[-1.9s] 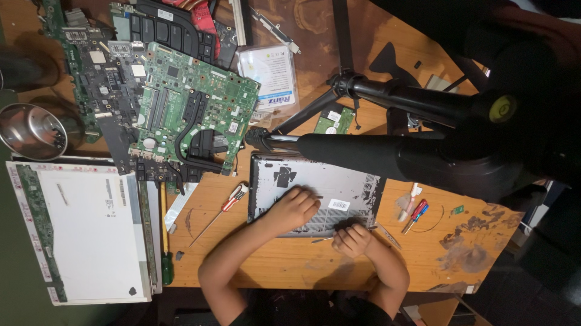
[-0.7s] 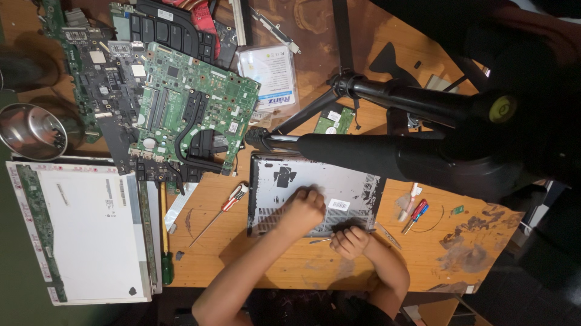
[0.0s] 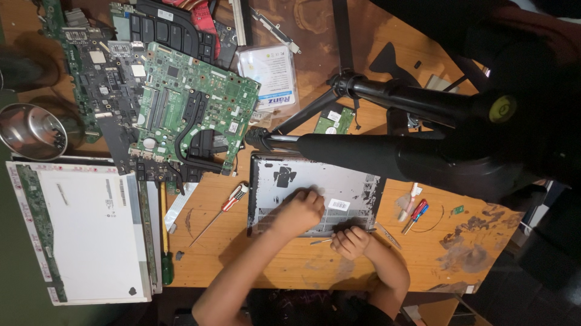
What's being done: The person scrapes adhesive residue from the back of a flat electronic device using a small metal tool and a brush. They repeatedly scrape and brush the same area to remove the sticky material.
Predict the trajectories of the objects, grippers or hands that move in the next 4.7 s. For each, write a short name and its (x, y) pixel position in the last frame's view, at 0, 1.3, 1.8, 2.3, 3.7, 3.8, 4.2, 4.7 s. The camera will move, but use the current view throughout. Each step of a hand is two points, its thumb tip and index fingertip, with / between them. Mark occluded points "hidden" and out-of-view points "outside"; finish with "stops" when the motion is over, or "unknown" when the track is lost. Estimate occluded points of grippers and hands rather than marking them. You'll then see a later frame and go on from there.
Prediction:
left hand: (309, 208)/(313, 204) (318, 202)/(317, 196) (315, 204)/(316, 200) (322, 204)/(321, 202) (313, 208)/(315, 201) (314, 207)/(315, 201) stops

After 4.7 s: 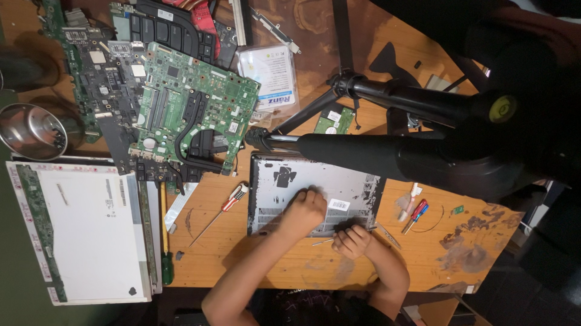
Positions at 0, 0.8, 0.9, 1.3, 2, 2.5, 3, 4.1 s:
small metal scraper tool: (325, 241) (327, 241) (327, 241) (327, 241) (327, 241) (327, 241) (328, 241) (334, 211)
left hand: (312, 203)/(316, 197) (314, 202)/(317, 190) (313, 202)/(313, 192) (315, 204)/(316, 199) (312, 199)/(314, 194) (314, 198)/(317, 196) (313, 194)/(315, 188) (302, 213)/(310, 196)
right hand: (337, 240)/(339, 240) (336, 239)/(339, 239) (337, 240)/(339, 238) (337, 240)/(339, 240) (336, 240)/(339, 240) (337, 241)/(339, 239) (338, 238)/(343, 241) (342, 222)/(341, 214)

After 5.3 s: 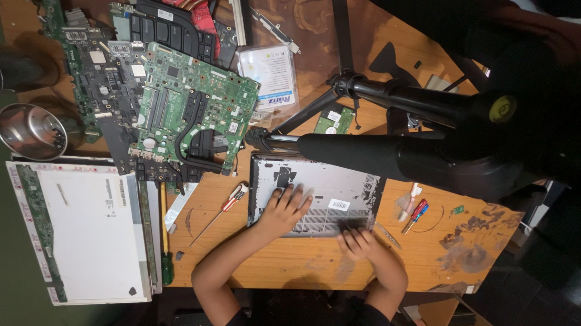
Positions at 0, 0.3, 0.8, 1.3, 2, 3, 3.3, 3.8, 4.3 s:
small metal scraper tool: hidden hidden hidden hidden (330, 209) (279, 183) (259, 208) (249, 229) (249, 232)
left hand: (299, 210)/(307, 197) (299, 207)/(306, 192) (306, 210)/(311, 202) (308, 213)/(309, 196) (311, 221)/(316, 208) (250, 176)/(250, 165) (245, 180)/(249, 168) (246, 193)/(253, 186) (249, 195)/(251, 193)
right hand: (342, 237)/(339, 232) (345, 232)/(343, 225) (348, 228)/(347, 219) (339, 239)/(340, 233) (344, 219)/(342, 213) (277, 183)/(279, 180) (259, 203)/(258, 202) (244, 217)/(246, 213) (244, 218)/(247, 213)

